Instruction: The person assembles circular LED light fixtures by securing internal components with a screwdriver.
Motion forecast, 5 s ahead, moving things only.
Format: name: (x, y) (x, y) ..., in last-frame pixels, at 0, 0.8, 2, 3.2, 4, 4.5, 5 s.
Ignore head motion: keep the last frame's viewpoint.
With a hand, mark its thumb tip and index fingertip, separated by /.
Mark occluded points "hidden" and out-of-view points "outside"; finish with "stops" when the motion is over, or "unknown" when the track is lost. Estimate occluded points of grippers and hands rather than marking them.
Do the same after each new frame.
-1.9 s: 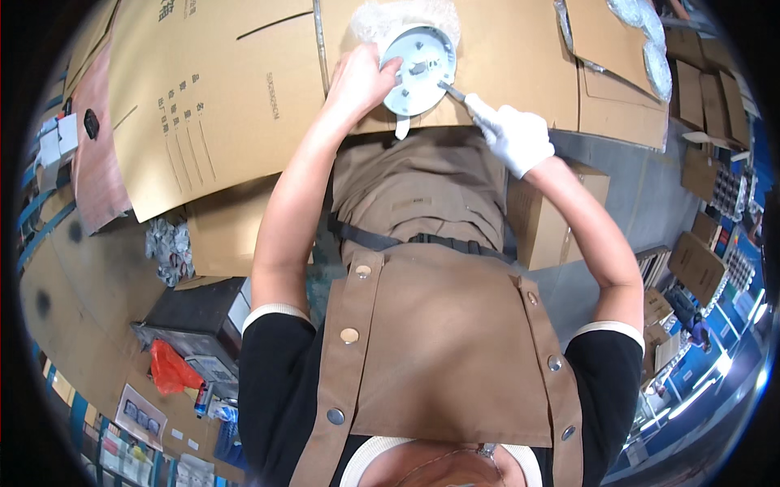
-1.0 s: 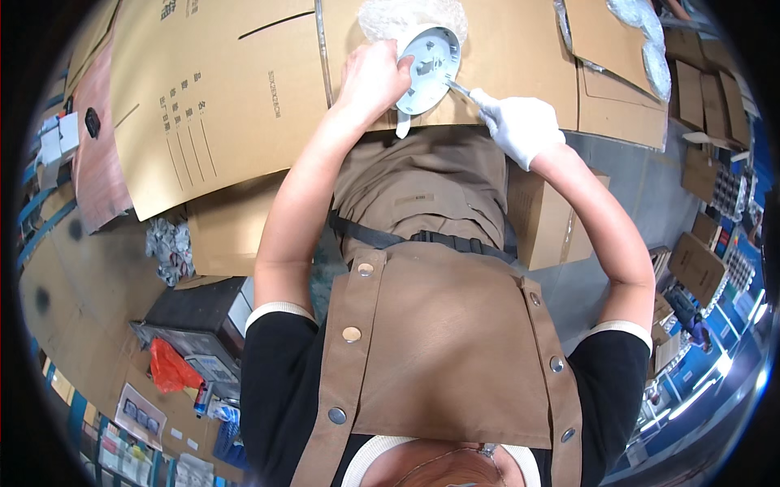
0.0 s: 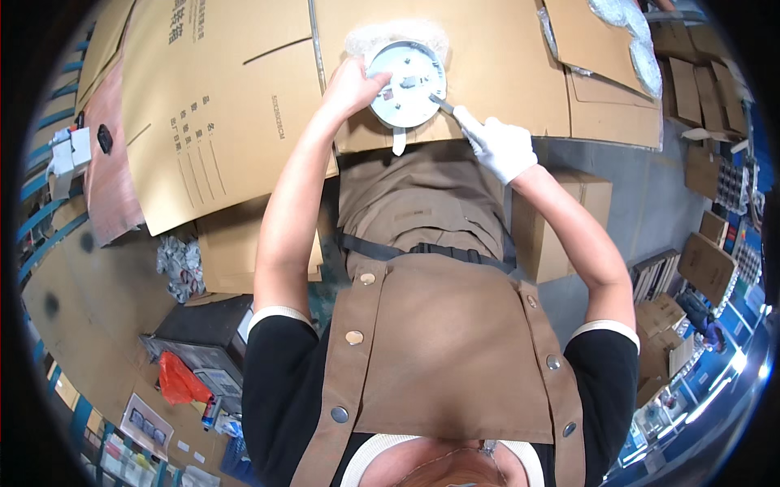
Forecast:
metal hand tool with dark handle: (458, 116) (604, 21) (542, 113) (554, 120) (494, 87) (430, 71) (478, 123)
round white fixture with bubble wrap: (406, 82) outside outside outside hidden hidden hidden
round white fixture with bubble wrap: (613, 10) (613, 10) (510, 52) (421, 99) (424, 105) (323, 60) (404, 103)
loose white glove: (400, 139) (400, 139) (400, 139) hidden hidden (406, 92) (436, 131)
left hand: (390, 78)/(377, 71) outside (480, 43)/(494, 53) (381, 92)/(394, 94) (376, 84)/(390, 90) (296, 71)/(298, 66) (384, 93)/(370, 96)
right hand: (475, 135)/(466, 111) (588, 22)/(588, 33) (516, 98)/(524, 105) (504, 112)/(510, 108) (463, 104)/(466, 99) (436, 86)/(440, 82) (473, 141)/(485, 120)

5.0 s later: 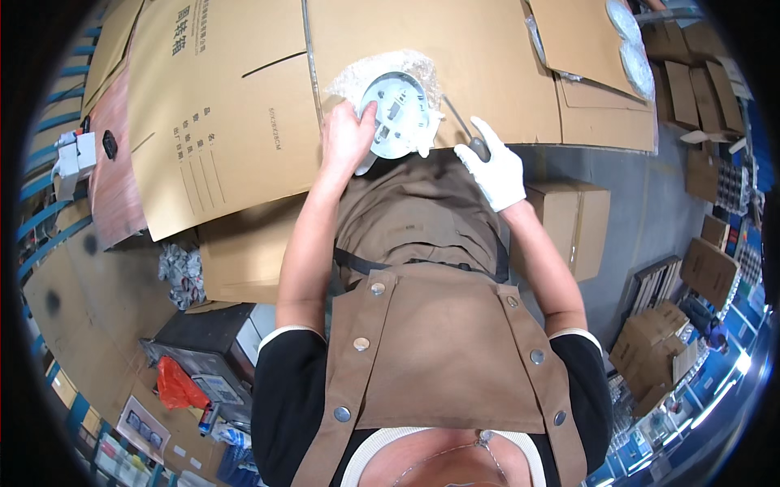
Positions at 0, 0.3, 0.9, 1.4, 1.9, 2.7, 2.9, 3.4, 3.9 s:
metal hand tool with dark handle: (467, 131) (447, 149) (445, 134) (443, 131) (442, 134) (440, 137) (457, 119) (458, 112) (452, 125)
left hand: (375, 104)/(362, 107) (381, 104)/(365, 111) (377, 100)/(361, 106) (393, 93)/(377, 91) (386, 90)/(369, 87) (384, 90)/(367, 86) (379, 96)/(366, 94) (387, 110)/(379, 102) (381, 104)/(372, 85)
right hand: (462, 149)/(474, 128) (462, 165)/(454, 152) (468, 151)/(459, 141) (467, 146)/(457, 137) (470, 153)/(455, 138) (468, 158)/(456, 145) (449, 135)/(459, 120) (426, 128)/(435, 124) (467, 141)/(454, 126)

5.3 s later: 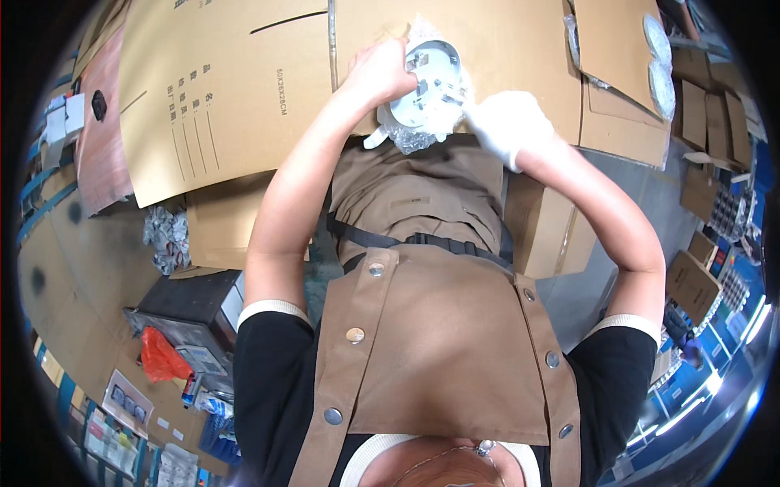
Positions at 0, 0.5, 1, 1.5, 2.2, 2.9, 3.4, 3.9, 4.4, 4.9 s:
metal hand tool with dark handle: (464, 106) (462, 104) (501, 82) (485, 92) (464, 112) (464, 118) (462, 121) (482, 116) (464, 102) (459, 100)
round white fixture with bubble wrap: (425, 84) (436, 87) (421, 82) (422, 67) (432, 76) (424, 75) (422, 73) (407, 91) (424, 94) (426, 96)
left hand: (410, 75)/(405, 50) (419, 77)/(418, 55) (410, 73)/(407, 55) (416, 80)/(407, 69) (416, 73)/(401, 61) (406, 68)/(390, 55) (404, 67)/(386, 55) (395, 72)/(390, 55) (414, 69)/(416, 56) (420, 69)/(420, 60)
right hand: (478, 120)/(475, 119) (480, 119)/(479, 115) (484, 105)/(493, 93) (450, 102)/(457, 108) (482, 129)/(482, 129) (478, 135)/(470, 119) (476, 138)/(465, 117) (494, 134)/(490, 116) (490, 115)/(491, 118) (480, 109)/(485, 113)

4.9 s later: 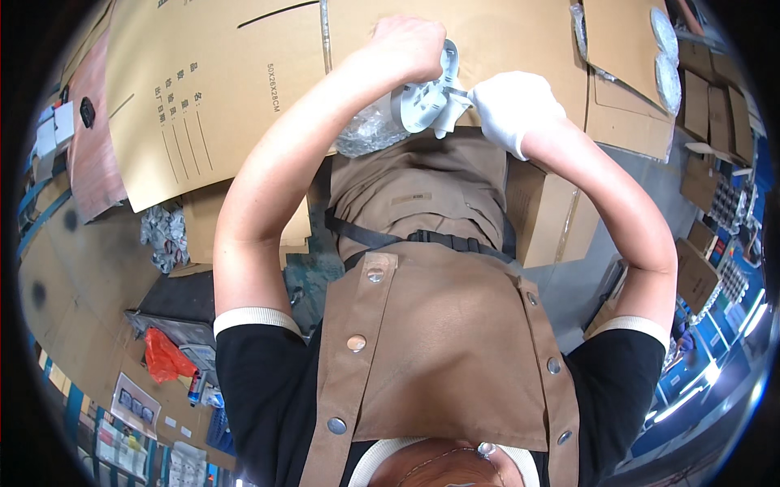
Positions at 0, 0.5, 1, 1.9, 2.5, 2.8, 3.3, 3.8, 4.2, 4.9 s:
metal hand tool with dark handle: (461, 93) (470, 103) (462, 103) (502, 85) (668, 108) (658, 90) (588, 92) (547, 112) (461, 136) (554, 99)
round white fixture with bubble wrap: (425, 89) (414, 82) (413, 84) outside outside stops
round white fixture with bubble wrap: (668, 85) (668, 85) (668, 85) (668, 85) (661, 80) (641, 70) (537, 114) (467, 87) (451, 82) (486, 106)
left hand: (418, 61)/(418, 50) (404, 58)/(405, 39) (404, 60)/(403, 39) outside outside outside (533, 85)/(520, 67) (417, 57)/(428, 68) (398, 57)/(419, 67) (440, 101)/(434, 95)
right hand: (483, 103)/(488, 107) (492, 120)/(474, 97) (482, 117)/(469, 101) (496, 104)/(510, 86) (658, 88)/(658, 106) (648, 96)/(648, 102) (568, 98)/(574, 95) (529, 94)/(527, 92) (448, 142)/(459, 140) (525, 109)/(529, 104)

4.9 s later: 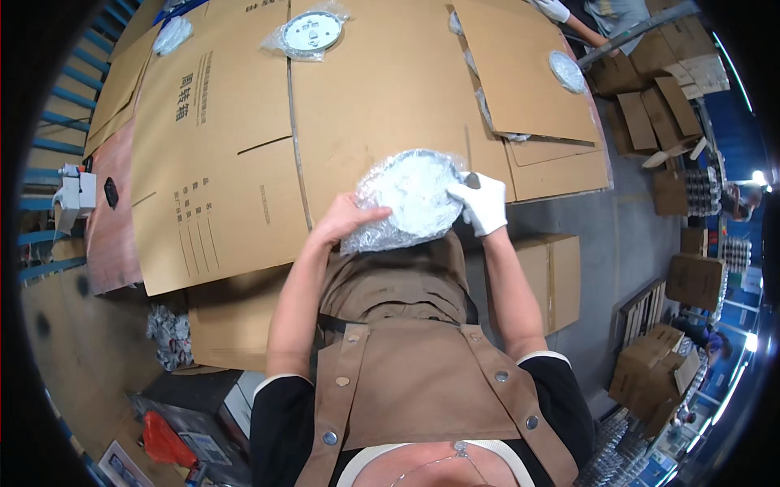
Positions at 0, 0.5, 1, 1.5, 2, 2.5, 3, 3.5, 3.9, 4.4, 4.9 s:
metal hand tool with dark handle: (470, 173) (474, 162) (432, 205) (415, 204) (417, 210) (409, 208) (437, 161) (423, 202) (411, 199) stops
round white fixture with bubble wrap: (414, 195) (415, 167) (372, 193) (380, 190) (371, 187) (377, 189) (379, 181) (366, 185) (375, 186) stops
left hand: (383, 201)/(382, 198) (336, 162)/(343, 153) (357, 183)/(347, 173) (366, 177)/(365, 158) (361, 172)/(350, 156) (364, 178)/(358, 158) (374, 162)/(366, 156) (354, 177)/(340, 170) (369, 177)/(360, 164) (357, 170)/(346, 153) (367, 169)/(352, 154)
right hand: (450, 189)/(454, 185) (447, 176)/(449, 177) (435, 218)/(435, 204) (434, 216)/(435, 217) (437, 226)/(421, 212) (431, 219)/(429, 217) (409, 184)/(421, 185) (430, 215)/(429, 199) (421, 207)/(424, 207) (427, 219)/(421, 210) (424, 214)/(416, 204)

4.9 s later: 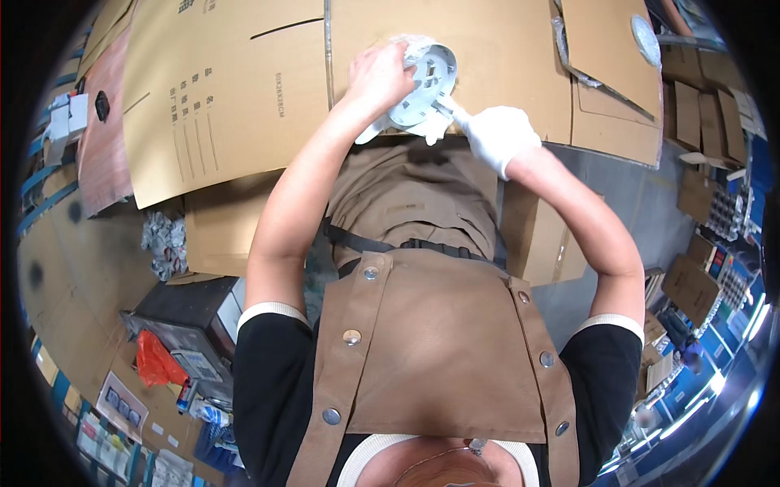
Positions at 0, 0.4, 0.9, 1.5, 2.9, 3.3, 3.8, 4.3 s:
metal hand tool with dark handle: (455, 114) (491, 79) (476, 105) (467, 117) (459, 124) (458, 118) (472, 116) (473, 102)
left hand: (415, 69)/(398, 50) (415, 73)/(405, 63) (400, 88)/(392, 75) (405, 92)/(396, 80) (398, 87)/(390, 77) (409, 90)/(398, 80) (396, 87)/(388, 79) (399, 83)/(391, 73)
right hand: (472, 134)/(463, 120) (462, 97)/(478, 99) (462, 124)/(470, 115) (481, 134)/(485, 136) (480, 148)/(463, 124) (481, 136)/(477, 131) (468, 134)/(473, 117) (444, 119)/(453, 120)

